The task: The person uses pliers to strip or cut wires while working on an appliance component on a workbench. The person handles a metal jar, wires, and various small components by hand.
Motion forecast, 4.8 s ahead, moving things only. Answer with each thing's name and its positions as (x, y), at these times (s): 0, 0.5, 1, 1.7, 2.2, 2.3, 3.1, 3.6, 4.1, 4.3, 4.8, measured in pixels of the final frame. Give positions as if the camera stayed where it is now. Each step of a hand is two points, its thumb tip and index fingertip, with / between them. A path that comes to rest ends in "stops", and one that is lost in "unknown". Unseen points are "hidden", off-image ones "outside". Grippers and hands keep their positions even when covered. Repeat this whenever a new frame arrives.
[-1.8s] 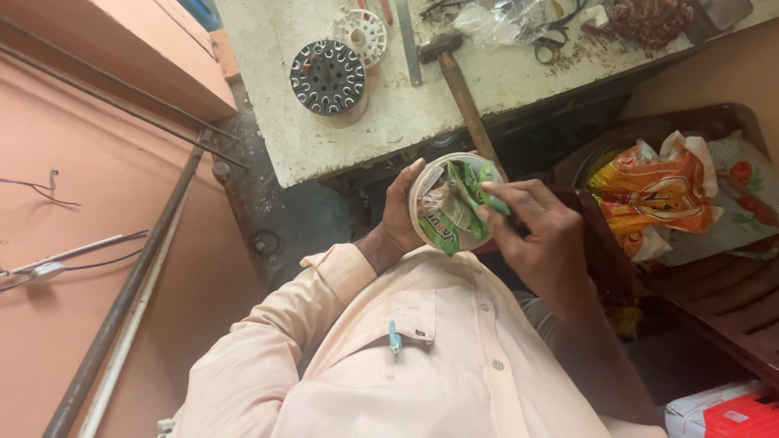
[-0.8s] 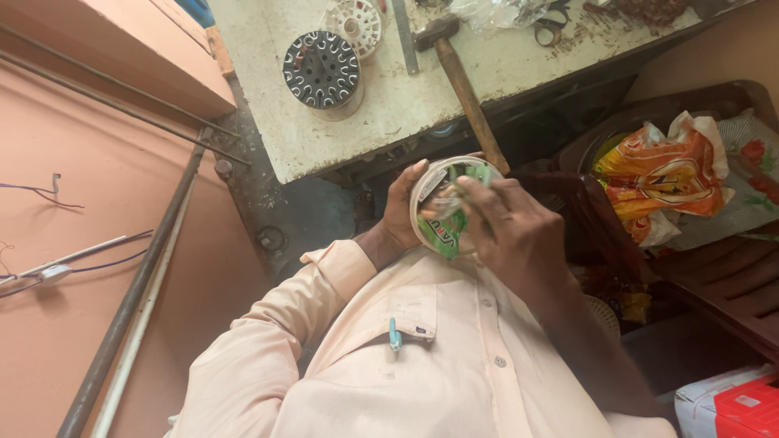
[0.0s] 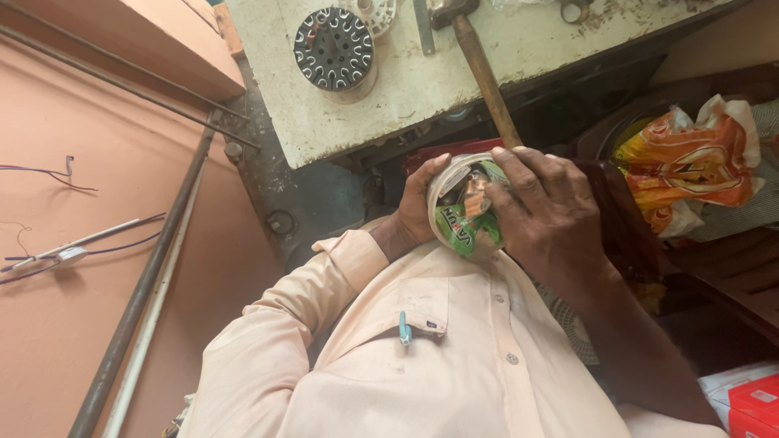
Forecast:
small round clear plastic tub: (472, 202) (487, 209) (489, 210) (502, 221) (495, 216) (500, 216) (512, 213) (509, 224) (468, 217) (464, 227) (464, 234)
short dark metal pin: hidden hidden hidden hidden hidden hidden hidden hidden (464, 216) (480, 219) (490, 219)
green printed sachet: (464, 230) (474, 228) (476, 227) (478, 227) (480, 230) (485, 230) (492, 240) (497, 245) (461, 243) (459, 253) (457, 259)
left hand: (443, 155)/(482, 167) (437, 159)/(470, 172) (434, 161)/(465, 176) (439, 169)/(471, 184) (438, 169)/(476, 183) (441, 168)/(479, 184) (446, 165)/(477, 184) (451, 170)/(476, 184) (446, 165)/(482, 179) (445, 170)/(482, 184) (445, 164)/(475, 181)
right hand: (491, 203)/(490, 189) (476, 232)/(461, 218) (466, 248)/(459, 215) (448, 228)/(456, 200) (469, 241)/(470, 212) (467, 242)/(473, 213) (463, 242)/(468, 232) (456, 225)/(460, 202) (482, 227)/(482, 210) (492, 230)/(492, 211) (497, 229)/(504, 216)

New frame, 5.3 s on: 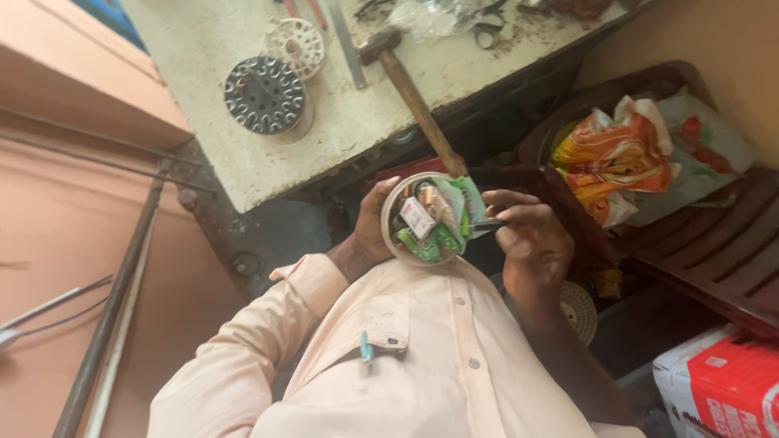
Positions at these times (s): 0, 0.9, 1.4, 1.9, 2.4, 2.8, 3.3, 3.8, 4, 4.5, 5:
small round clear plastic tub: (425, 219) (437, 227) (409, 198) (369, 177) (360, 168) (347, 127) stops
short dark metal pin: (488, 225) (509, 223) (477, 180) (408, 149) (405, 140) (404, 169) (396, 199) (402, 207) (400, 206) (392, 207) (391, 217)
green printed sachet: (424, 245) (434, 253) (410, 224) (377, 190) (370, 181) (356, 138) stops
left hand: (394, 179)/(420, 190) (398, 181)/(429, 193) (379, 161)/(413, 164) (334, 171)/(353, 161) (333, 183)/(340, 173) (352, 202)/(345, 192) (395, 207)/(393, 190) (397, 214)/(399, 199) (394, 217)/(397, 200) (377, 220)/(380, 209) (378, 231)/(377, 217)
right hand: (501, 232)/(501, 217) (524, 224)/(522, 202) (490, 183)/(487, 163) (411, 151)/(405, 135) (404, 149)/(399, 129) (410, 177)/(406, 161) (406, 195)/(408, 197) (412, 199)/(413, 212) (410, 201)/(413, 208) (402, 207)/(408, 206) (406, 214)/(409, 206)

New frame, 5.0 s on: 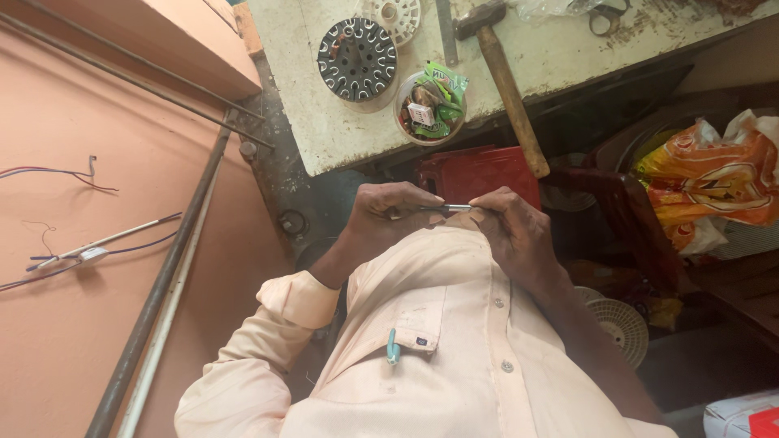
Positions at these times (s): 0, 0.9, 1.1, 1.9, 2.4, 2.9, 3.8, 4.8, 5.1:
green printed sachet: (436, 127) (436, 127) (436, 127) (436, 127) (481, 129) (496, 125) (494, 109) (552, 156) (555, 158)
green printed sachet: hidden hidden hidden (486, 93) (486, 93) (486, 93) (486, 93) (514, 60) (504, 78)
left hand: (435, 218)/(439, 203) (451, 224)/(461, 210) (455, 221)/(461, 207) (449, 218)/(455, 208) (446, 145)/(451, 134) (457, 147)/(459, 128) (455, 142)/(469, 149) (466, 103)/(476, 91) (453, 110)/(465, 101)
right hand: (472, 211)/(479, 203) (477, 213)/(474, 216) (474, 208)/(474, 212) (466, 207)/(457, 218) (466, 162)/(479, 163) (505, 178)/(504, 175) (484, 166)/(482, 151) (515, 182)/(512, 178) (516, 179)/(510, 175)

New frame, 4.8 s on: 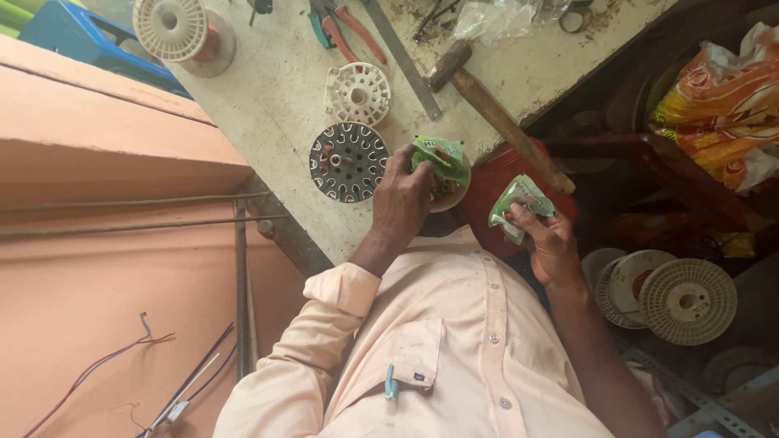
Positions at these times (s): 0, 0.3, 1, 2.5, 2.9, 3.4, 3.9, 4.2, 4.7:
green printed sachet: (520, 207) (522, 207) (533, 205) (426, 217) (419, 208) (428, 211) (432, 201) (443, 199) (447, 203)
green printed sachet: (431, 164) (435, 171) (433, 158) (425, 189) (422, 185) (432, 183) (434, 184) (445, 192) (446, 193)
left hand: (429, 181)/(430, 170) (424, 189)/(429, 177) (408, 177)/(403, 171) (418, 201)/(421, 187) (420, 206)/(424, 190) (423, 207)/(436, 200) (430, 213)/(434, 200) (435, 214)/(439, 203) (437, 211)/(443, 200)
right hand: (519, 209)/(514, 205) (517, 208)/(511, 204) (522, 206)/(515, 201) (460, 195)/(453, 186) (453, 199)/(441, 187) (462, 197)/(448, 192) (473, 193)/(460, 189) (472, 204)/(460, 193) (472, 194)/(467, 182)

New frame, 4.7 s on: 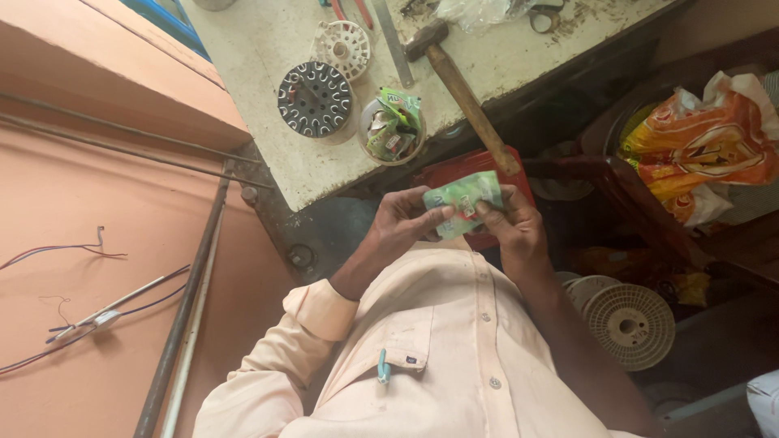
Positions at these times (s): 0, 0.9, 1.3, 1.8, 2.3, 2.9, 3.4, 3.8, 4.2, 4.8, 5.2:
green printed sachet: (463, 208) (473, 200) (492, 200) (499, 195) (501, 198) (454, 154) (412, 142) (367, 148) stops
green printed sachet: (464, 198) (475, 195) (495, 196) (503, 191) (507, 192) (457, 149) (414, 138) (368, 145) stops
green printed sachet: (400, 114) (400, 114) (380, 133) (380, 129) (388, 161) (393, 182) (385, 192) (395, 186) (389, 198) (383, 199) (392, 192)
left hand: (446, 213)/(453, 203) (389, 143)/(391, 126) (376, 154)/(372, 149) (378, 155)/(379, 139) (378, 182)/(382, 180) (384, 205)/(383, 206) (381, 215)/(376, 222) (384, 216)/(381, 214) (383, 205)/(358, 158) (381, 205)/(365, 163) (384, 205)/(388, 183)
right hand: (483, 204)/(479, 191) (493, 217)/(486, 209) (508, 217)/(501, 211) (507, 215)/(501, 207) (508, 215)/(500, 207) (460, 166)/(458, 162) (434, 161)/(445, 125) (419, 186)/(408, 182) (422, 187)/(407, 184) (424, 186)/(414, 179) (423, 193)/(411, 176)

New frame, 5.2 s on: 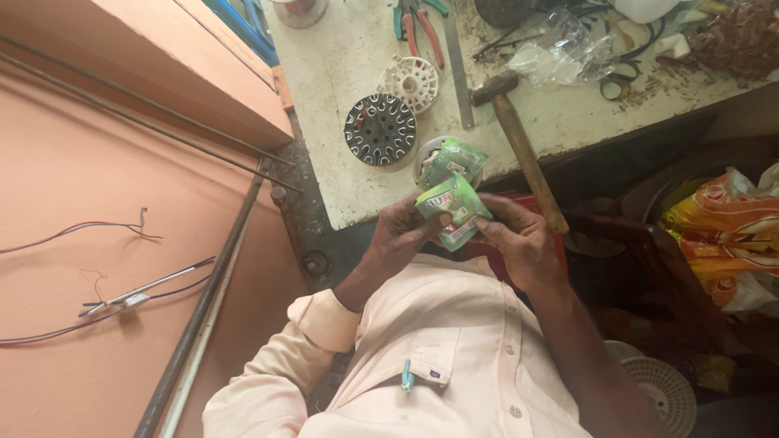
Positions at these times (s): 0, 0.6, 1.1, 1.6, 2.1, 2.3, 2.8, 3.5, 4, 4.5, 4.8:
left hand: (443, 220)/(451, 202) (443, 218)/(452, 216) (453, 226)/(457, 229) (447, 220)/(456, 208) (441, 215)/(448, 201) (443, 218)/(447, 199) (441, 217)/(448, 199) (435, 196)/(444, 193) (436, 204)/(447, 197) (435, 205)/(445, 199) (434, 205)/(443, 193)
right hand: (482, 220)/(475, 202) (473, 219)/(467, 204) (475, 221)/(460, 220) (471, 219)/(457, 214) (463, 222)/(454, 217) (458, 226)/(448, 223) (463, 222)/(449, 218) (464, 221)/(454, 221) (474, 213)/(457, 210) (472, 218)/(457, 214) (473, 220)/(455, 213)

